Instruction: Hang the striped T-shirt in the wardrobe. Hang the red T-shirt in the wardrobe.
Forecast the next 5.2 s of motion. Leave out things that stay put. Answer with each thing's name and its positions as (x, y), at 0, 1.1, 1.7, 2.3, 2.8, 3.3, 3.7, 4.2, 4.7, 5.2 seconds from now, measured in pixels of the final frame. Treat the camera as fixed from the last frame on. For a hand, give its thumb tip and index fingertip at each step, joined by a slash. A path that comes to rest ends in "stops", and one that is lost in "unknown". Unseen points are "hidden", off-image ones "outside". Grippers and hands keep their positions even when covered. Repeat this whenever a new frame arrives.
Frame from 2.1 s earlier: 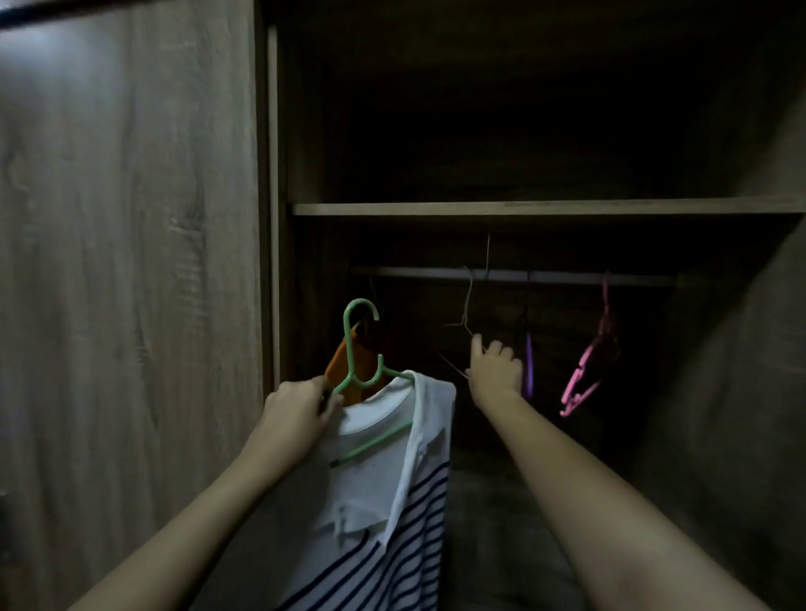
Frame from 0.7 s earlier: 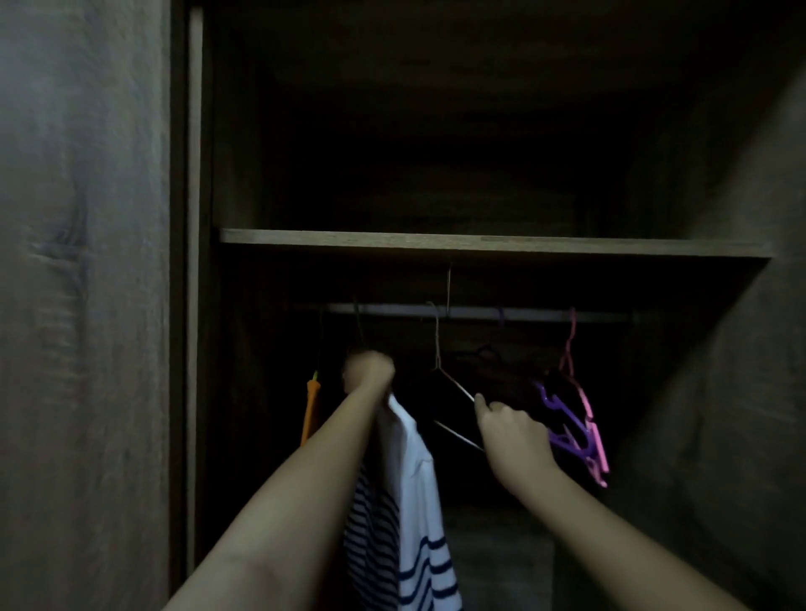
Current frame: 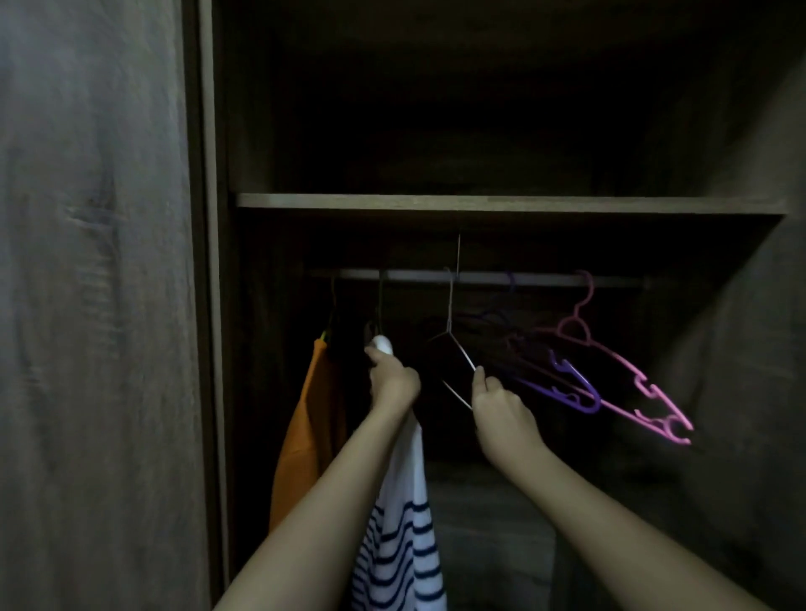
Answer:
white and navy striped shirt: (401, 517) outside stops
white wire hanger: (456, 353) hidden hidden hidden hidden hidden hidden (463, 374) stops
left hand: (400, 372)/(363, 348) outside outside outside outside outside unknown
right hand: (488, 406)/(482, 357) outside outside outside outside outside outside outside outside (626, 499)/(607, 479)

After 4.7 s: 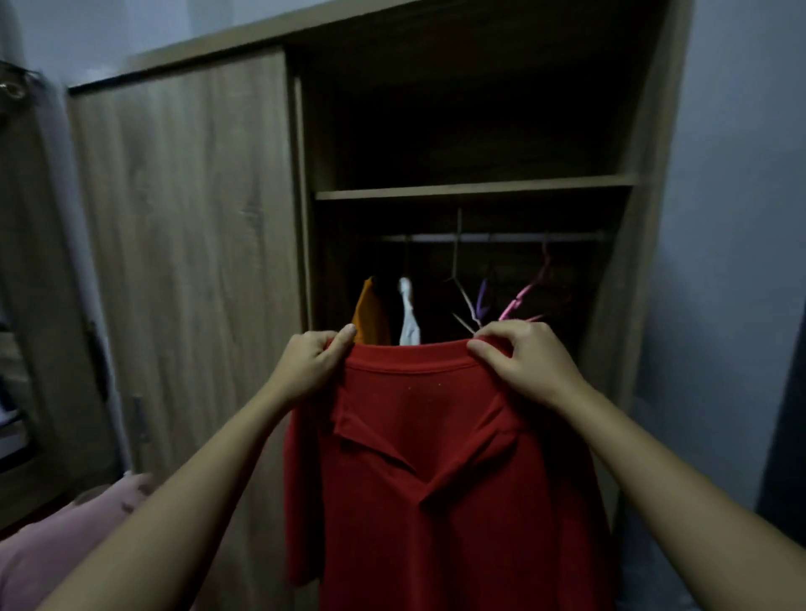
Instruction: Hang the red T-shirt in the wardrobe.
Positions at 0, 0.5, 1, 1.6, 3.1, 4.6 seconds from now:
white wire hanger: (461, 296) (461, 296) (453, 293) (433, 287) (390, 340) (482, 333)
red polo shirt: (435, 504) (468, 437) (465, 375) (438, 402) (386, 432) (435, 452)
left hand: (351, 327)/(326, 362) (415, 292)/(416, 329) (461, 290)/(454, 300) (436, 299)/(442, 297) (373, 341)/(382, 332) (339, 370)/(370, 359)
right hand: (469, 342)/(470, 343) (474, 325)/(477, 324) (471, 334)/(478, 336) (456, 341)/(466, 343) (397, 329)/(387, 303) (503, 305)/(517, 307)

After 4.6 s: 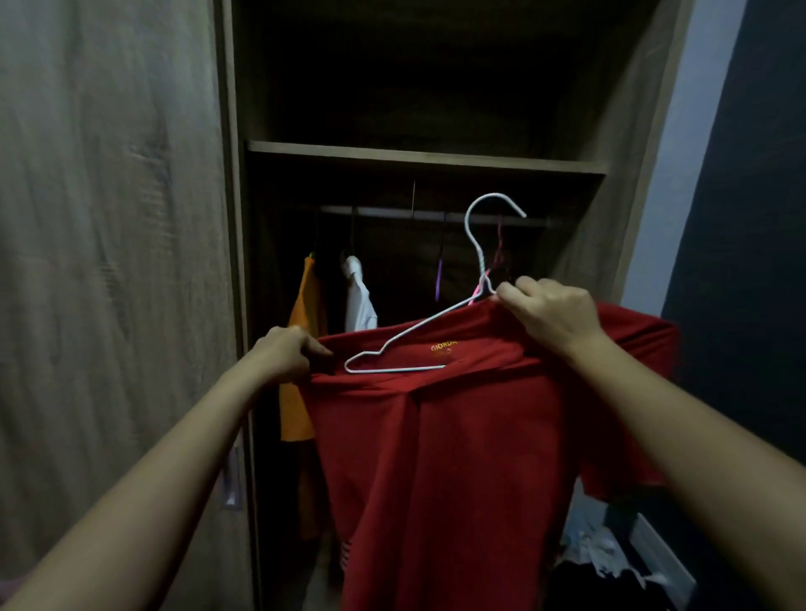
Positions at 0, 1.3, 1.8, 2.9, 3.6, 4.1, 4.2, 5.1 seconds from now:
white wire hanger: (476, 321) (390, 278) (398, 280) (417, 314) (422, 271) (397, 241) (400, 250) (410, 254)
red polo shirt: (460, 466) (378, 445) (400, 447) (398, 470) (396, 418) (410, 387) (416, 387) (412, 417)
purple plastic hanger: (440, 277) (440, 277) (440, 277) (440, 277) (440, 277) (450, 268) (450, 266) (467, 281)
left hand: (299, 371)/(335, 354) (306, 285)/(300, 297) (304, 294)/(317, 299) (388, 364)/(375, 369) (420, 294)/(416, 311) (407, 257)/(406, 266) (409, 263)/(406, 270) (362, 332)/(353, 342)
right hand: (504, 291)/(515, 293) (508, 298)/(506, 289) (482, 281)/(481, 279) (457, 296)/(450, 300) (438, 300)/(451, 271) (451, 300)/(455, 270) (451, 304)/(455, 273) (417, 383)/(420, 348)

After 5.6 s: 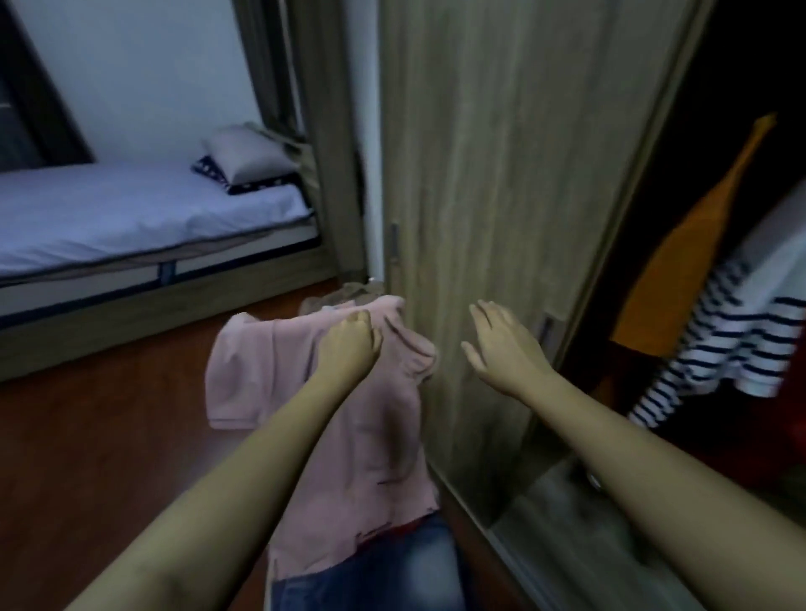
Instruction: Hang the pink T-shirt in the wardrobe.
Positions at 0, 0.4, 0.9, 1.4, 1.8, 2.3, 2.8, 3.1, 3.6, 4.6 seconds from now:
pink polo shirt: (346, 435) (346, 435) (341, 426) (337, 417) (336, 426) (336, 432) (333, 404) (332, 385) (343, 335) (461, 361)
left hand: (367, 321)/(365, 317) (305, 317)/(298, 297) (315, 335)/(304, 319) (305, 292)/(276, 276) (265, 310)/(245, 292) (250, 323)/(242, 319) (240, 277)/(244, 274) (234, 256)/(234, 252) (234, 193)/(232, 188) (411, 97)/(358, 102)
right hand: (464, 340)/(477, 301) (358, 307)/(360, 293) (345, 290)/(348, 292) (366, 320)/(367, 317) (353, 333)/(368, 323) (361, 328)/(369, 315) (351, 273)/(345, 266) (359, 268)/(357, 265) (392, 203)/(388, 199) (629, 133)/(633, 128)

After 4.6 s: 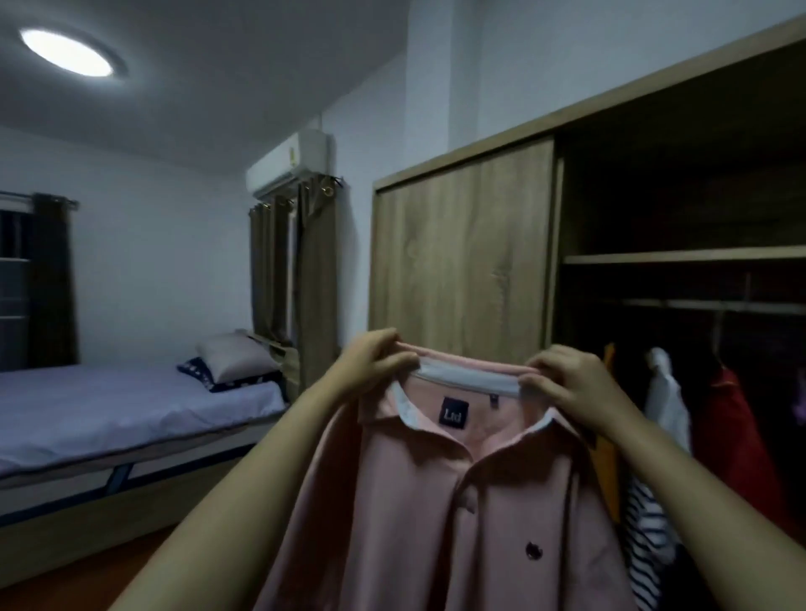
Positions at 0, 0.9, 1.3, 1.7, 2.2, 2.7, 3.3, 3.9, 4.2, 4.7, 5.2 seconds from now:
purple plastic hanger: (798, 401) (798, 401) (798, 401) outside (792, 386) (670, 374) (625, 441) (648, 395) (689, 355) (743, 429) (710, 408)
pink polo shirt: (453, 529) outside outside outside outside outside (737, 585) (745, 585) (752, 560) (731, 583) (680, 552)
left hand: (417, 357)/(391, 359) (642, 395)/(639, 415) (741, 371)/(744, 382) outside/(803, 379) (800, 365)/(796, 365) (632, 374)/(639, 382) (592, 426)/(599, 434) (606, 406)/(594, 399) (657, 508)/(635, 466) (576, 421)/(585, 416) (647, 394)/(625, 379)
right hand: (513, 379)/(521, 371) outside outside outside outside outside (766, 474)/(712, 428) (673, 374)/(704, 375) (717, 343)/(737, 335) (789, 425)/(799, 417) (752, 395)/(763, 402)

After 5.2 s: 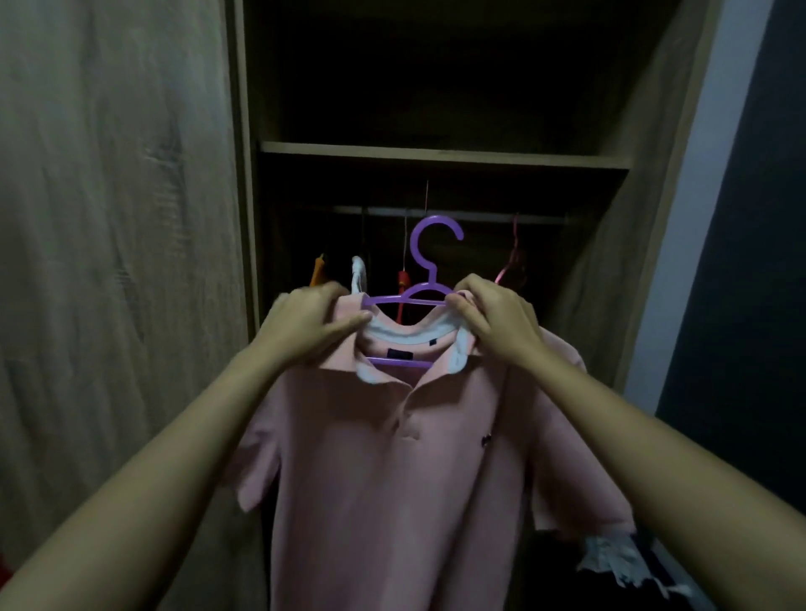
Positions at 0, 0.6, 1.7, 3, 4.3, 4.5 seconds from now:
purple plastic hanger: (422, 315) (386, 291) (432, 286) (468, 285) (457, 333) (443, 354)
pink polo shirt: (403, 466) (387, 444) (420, 442) (455, 445) (462, 498) (468, 518)
left hand: (368, 311)/(343, 295) (324, 285)/(314, 280) (369, 275)/(354, 263) (429, 338)/(420, 304) (312, 387)/(331, 362) (383, 398)/(383, 370)
right hand: (451, 295)/(455, 299) (543, 322)/(528, 330) (477, 284)/(471, 255) (477, 263)/(488, 292) (520, 323)/(515, 312) (507, 339)/(499, 325)

